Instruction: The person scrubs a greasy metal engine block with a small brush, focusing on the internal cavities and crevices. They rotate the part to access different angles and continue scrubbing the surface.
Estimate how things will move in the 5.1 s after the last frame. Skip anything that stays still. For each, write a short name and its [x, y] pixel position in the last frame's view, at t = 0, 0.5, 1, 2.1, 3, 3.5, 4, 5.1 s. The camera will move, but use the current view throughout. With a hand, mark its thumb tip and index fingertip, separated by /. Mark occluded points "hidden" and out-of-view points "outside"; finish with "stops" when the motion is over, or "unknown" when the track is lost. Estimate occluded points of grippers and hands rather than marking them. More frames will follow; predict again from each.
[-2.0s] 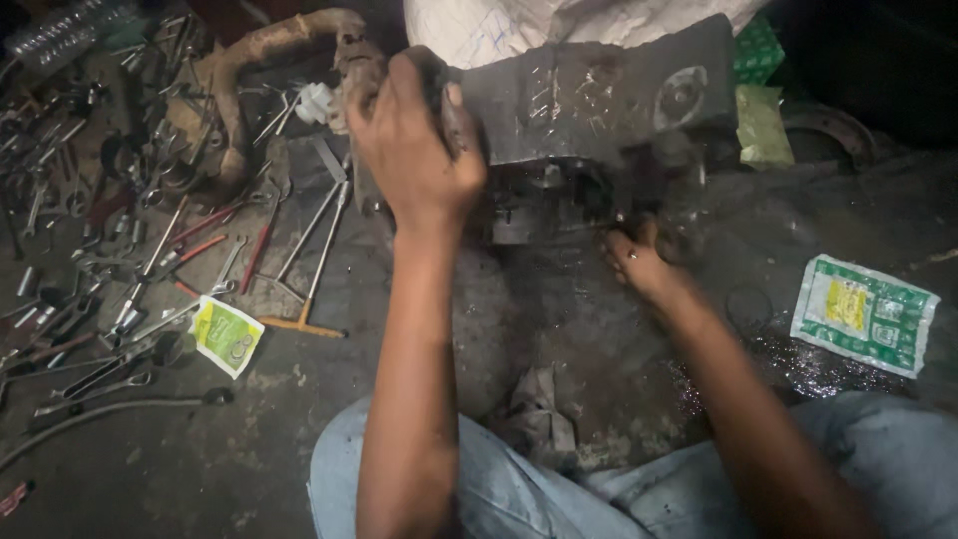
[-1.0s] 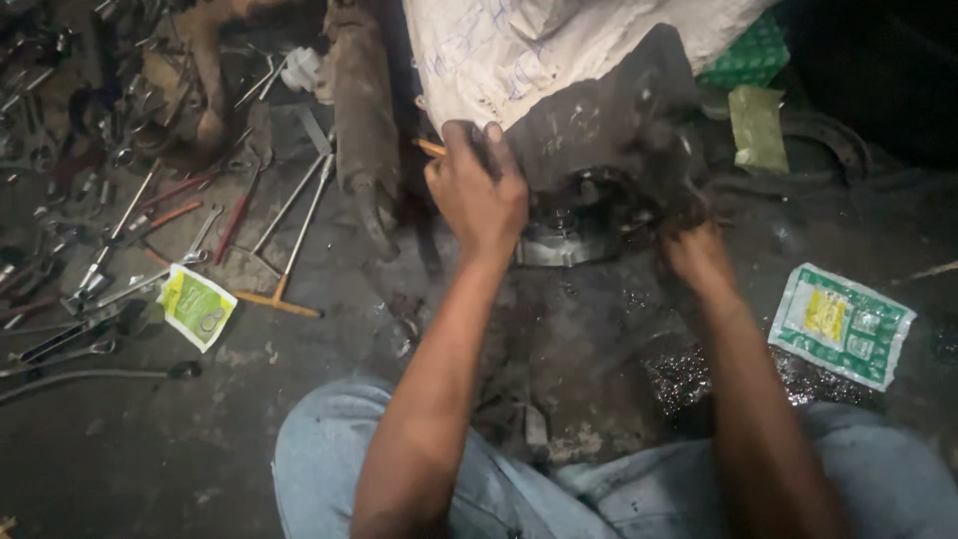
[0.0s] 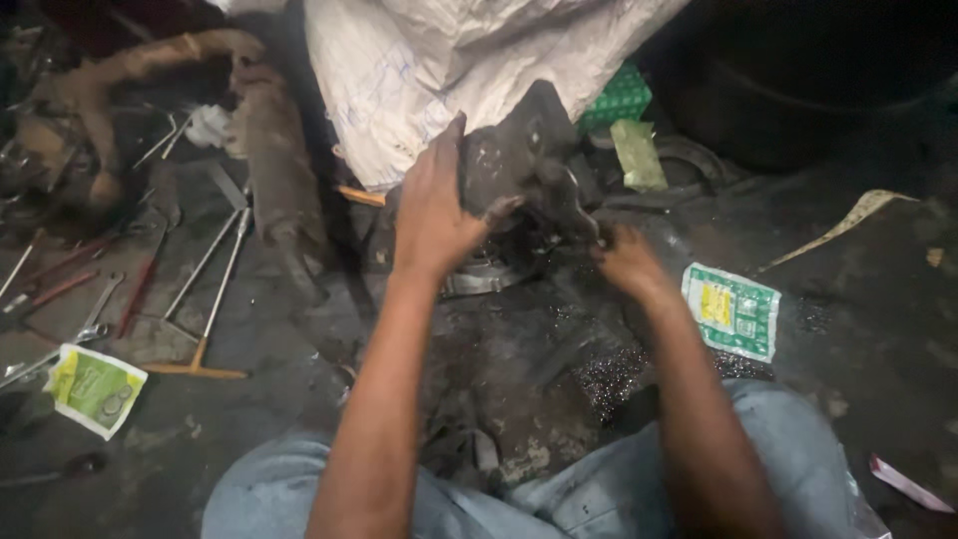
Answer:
greasy metal engine block: [509, 195] [517, 186] [524, 185] [520, 184] [515, 188] [504, 189] [525, 206] [521, 194]
small green-handled screwdriver: [599, 247] [654, 204] [640, 168] [632, 178] [689, 123] [674, 155] [755, 123] [604, 162]
left hand: [523, 201]/[455, 114] [520, 195]/[455, 111] [527, 202]/[461, 123] [525, 204]/[466, 127] [535, 209]/[466, 129] [535, 200]/[474, 115] [544, 222]/[486, 138] [544, 204]/[478, 128]
right hand: [593, 244]/[599, 223] [634, 217]/[630, 183] [633, 178]/[642, 166] [634, 196]/[626, 176] [679, 148]/[719, 98] [658, 157]/[685, 125] [716, 109]/[737, 121] [595, 156]/[623, 172]

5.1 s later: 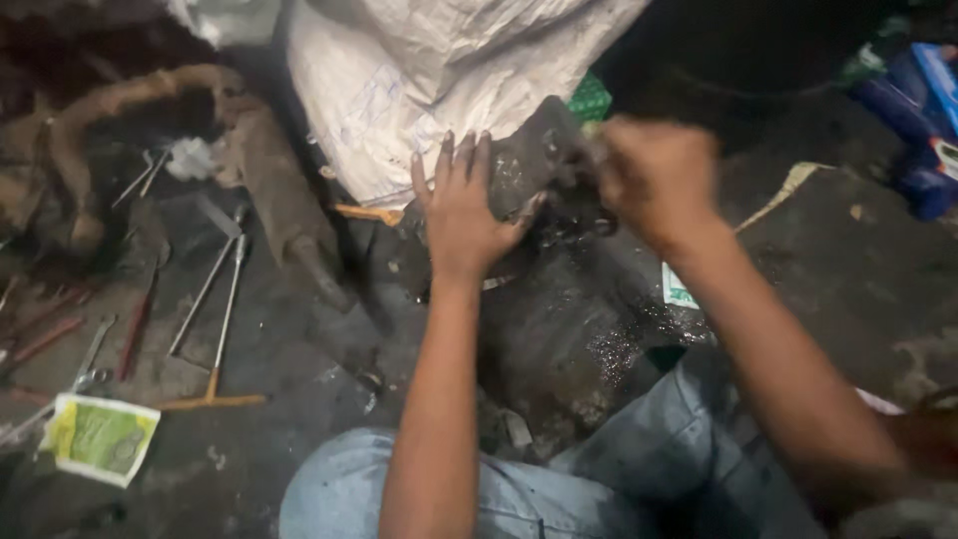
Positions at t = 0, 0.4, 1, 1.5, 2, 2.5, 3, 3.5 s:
small green-handled screwdriver: [602, 154] [690, 142] [651, 157] [640, 131] [642, 145] [637, 147] [667, 110] [633, 156]
right hand: [593, 149]/[619, 161] [649, 132]/[681, 144] [633, 174]/[633, 157] [633, 135]/[631, 128] [649, 133]/[643, 131] [630, 153]/[616, 155] [652, 102]/[647, 111] [624, 157]/[620, 150]

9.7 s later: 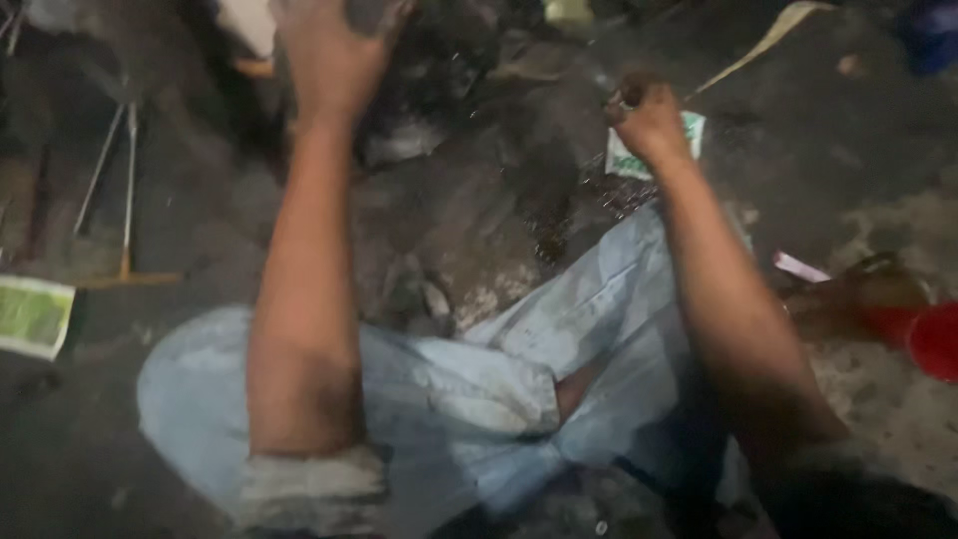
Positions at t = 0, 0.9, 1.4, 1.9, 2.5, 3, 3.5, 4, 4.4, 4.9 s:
greasy metal engine block: hidden [414, 14] [417, 8] [424, 9] [427, 10] [424, 5] [423, 9] outside outside outside
small green-handled screwdriver: [621, 102] [549, 144] [544, 125] [537, 94] [529, 92] [495, 81] [520, 79] [508, 73] [585, 63] [516, 81]
right hand: [610, 112]/[617, 99] [545, 148]/[560, 143] [542, 128]/[559, 140] [532, 99]/[537, 91] [520, 94]/[538, 80] [493, 71]/[480, 93] [512, 72]/[502, 90] [504, 73]/[507, 76] [600, 50]/[592, 56] [508, 75]/[519, 74]

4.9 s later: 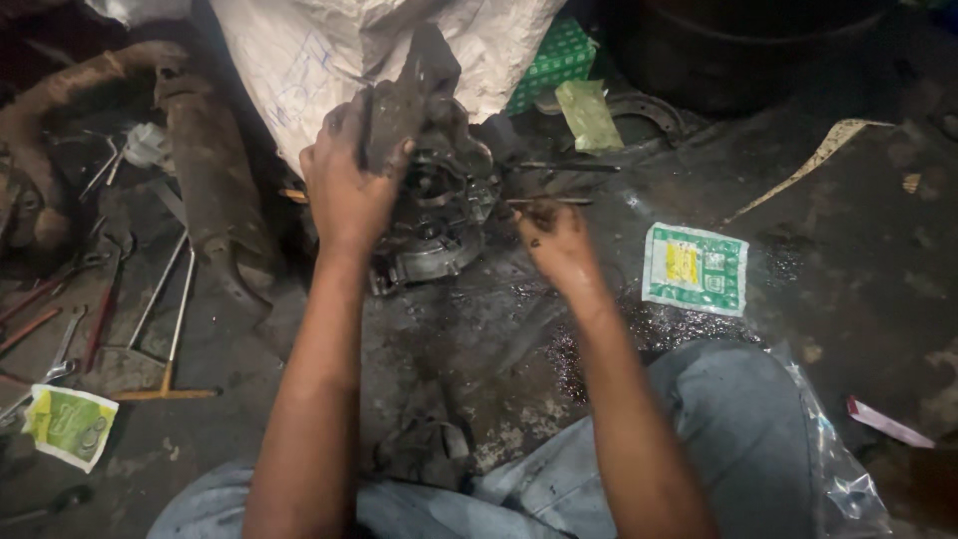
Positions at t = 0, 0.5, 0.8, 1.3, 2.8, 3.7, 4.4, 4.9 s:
small green-handled screwdriver: [527, 217] [521, 220] [506, 216] hidden [524, 178] [523, 170] [515, 179] [559, 163]
left hand: [412, 148]/[365, 93] [412, 145]/[363, 93] [414, 145]/[364, 90] [414, 128]/[367, 80] [407, 134]/[354, 82] [397, 131]/[356, 90] [395, 134]/[355, 92] [405, 111]/[352, 65]
right hand: [518, 214]/[530, 209] [515, 216]/[527, 211] [504, 220]/[504, 221] [753, 168]/[739, 163] [519, 189]/[539, 167] [517, 159]/[523, 177] [510, 169]/[506, 181] [534, 176]/[525, 192]

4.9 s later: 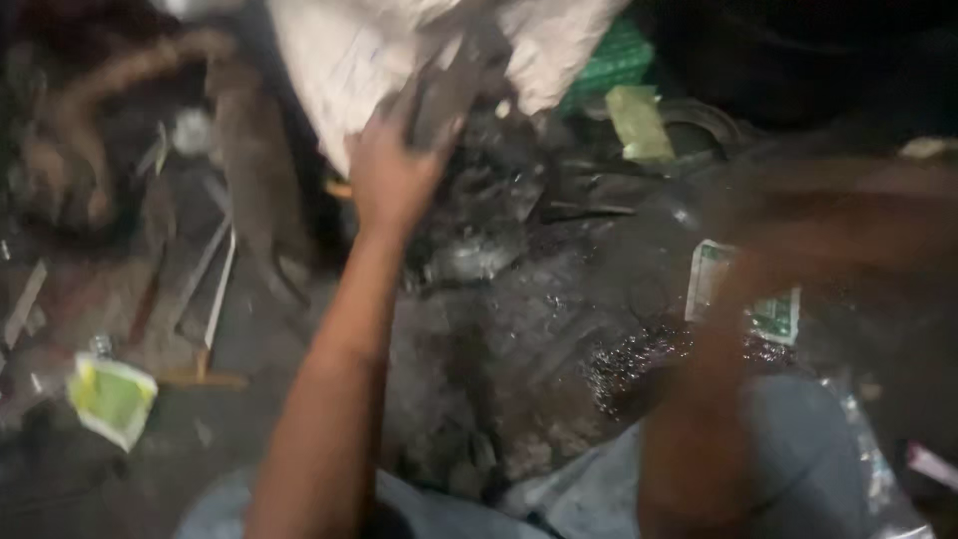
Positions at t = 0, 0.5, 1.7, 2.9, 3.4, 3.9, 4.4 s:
greasy metal engine block: [464, 157] [471, 149] [480, 168] [483, 171] [483, 170] [478, 158] [481, 153]
small green-handled screwdriver: [607, 177] [659, 162] [583, 182] [601, 188] [597, 184] [715, 142] [585, 179]
left hand: [462, 118]/[415, 73] [453, 94]/[416, 64] [472, 152]/[428, 100] [470, 164]/[428, 106] [469, 165]/[427, 108] [468, 144]/[424, 93] [461, 126]/[427, 86]
right hand: [581, 188]/[570, 203] [663, 165]/[675, 160] [574, 184]/[583, 178] [587, 195]/[600, 181] [580, 191]/[591, 177] [697, 144]/[704, 143] [582, 182]/[596, 164]

